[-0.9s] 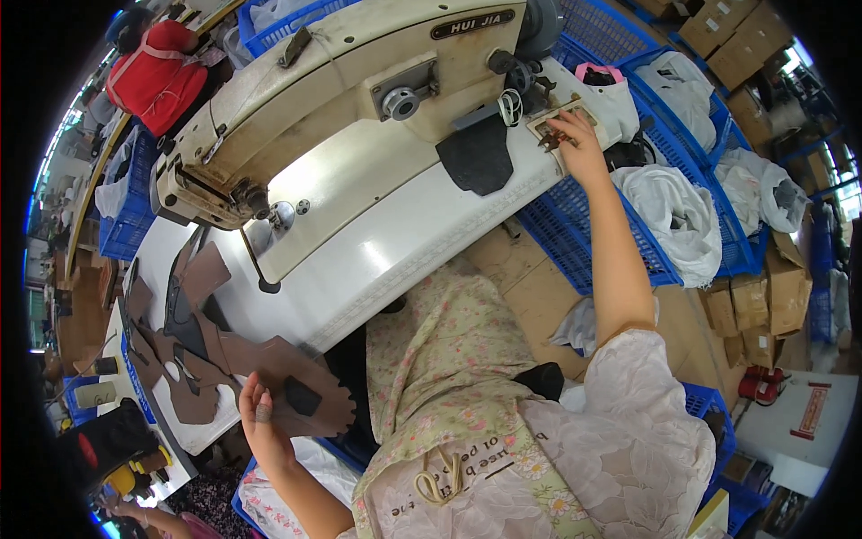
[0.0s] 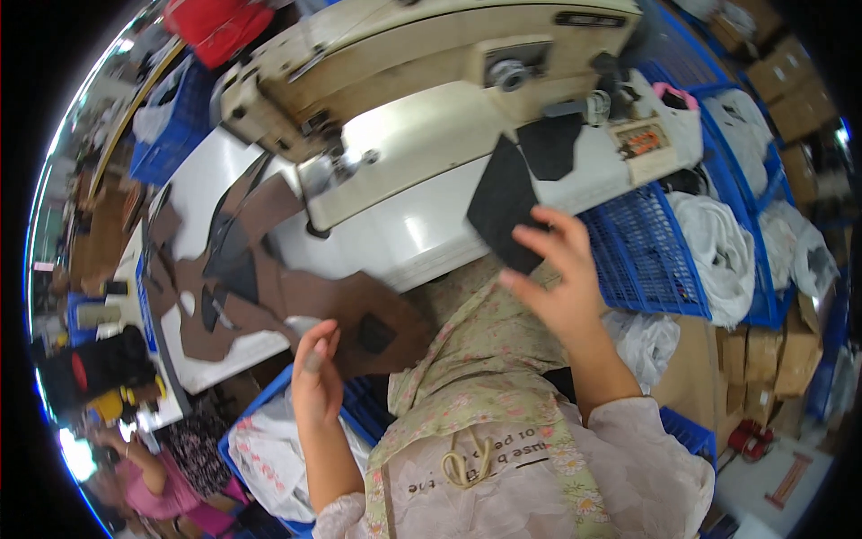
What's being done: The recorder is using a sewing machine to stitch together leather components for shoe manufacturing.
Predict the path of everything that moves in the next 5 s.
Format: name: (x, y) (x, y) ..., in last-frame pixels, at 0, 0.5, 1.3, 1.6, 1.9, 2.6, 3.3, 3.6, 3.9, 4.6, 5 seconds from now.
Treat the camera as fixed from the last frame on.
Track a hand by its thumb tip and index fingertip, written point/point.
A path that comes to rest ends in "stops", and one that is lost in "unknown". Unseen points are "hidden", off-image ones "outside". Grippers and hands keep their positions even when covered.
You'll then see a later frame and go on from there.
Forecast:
brown leather shoe upper: (307, 296) (285, 290) (351, 279) (364, 286) (377, 272) (376, 260) (373, 259) (374, 258) (372, 257) (364, 257) (354, 255)
black leather patch: (506, 205) (361, 322) (457, 252) (383, 258) (349, 267) (356, 213) (355, 205) (358, 202) (358, 204) (351, 201) (342, 198)
left hand: (316, 346)/(327, 325) (341, 339)/(347, 321) (414, 269)/(436, 247) (359, 284)/(358, 270) (325, 272)/(327, 273) (350, 231)/(343, 208) (343, 222)/(352, 193) (344, 222)/(353, 191) (340, 226)/(353, 191) (337, 224)/(340, 191) (320, 223)/(327, 190)
right hand: (507, 280)/(519, 238) (406, 328)/(391, 296) (443, 185)/(425, 179) (419, 167)/(405, 165) (392, 224)/(388, 193) (386, 241)/(385, 200) (387, 244)/(383, 201) unknown

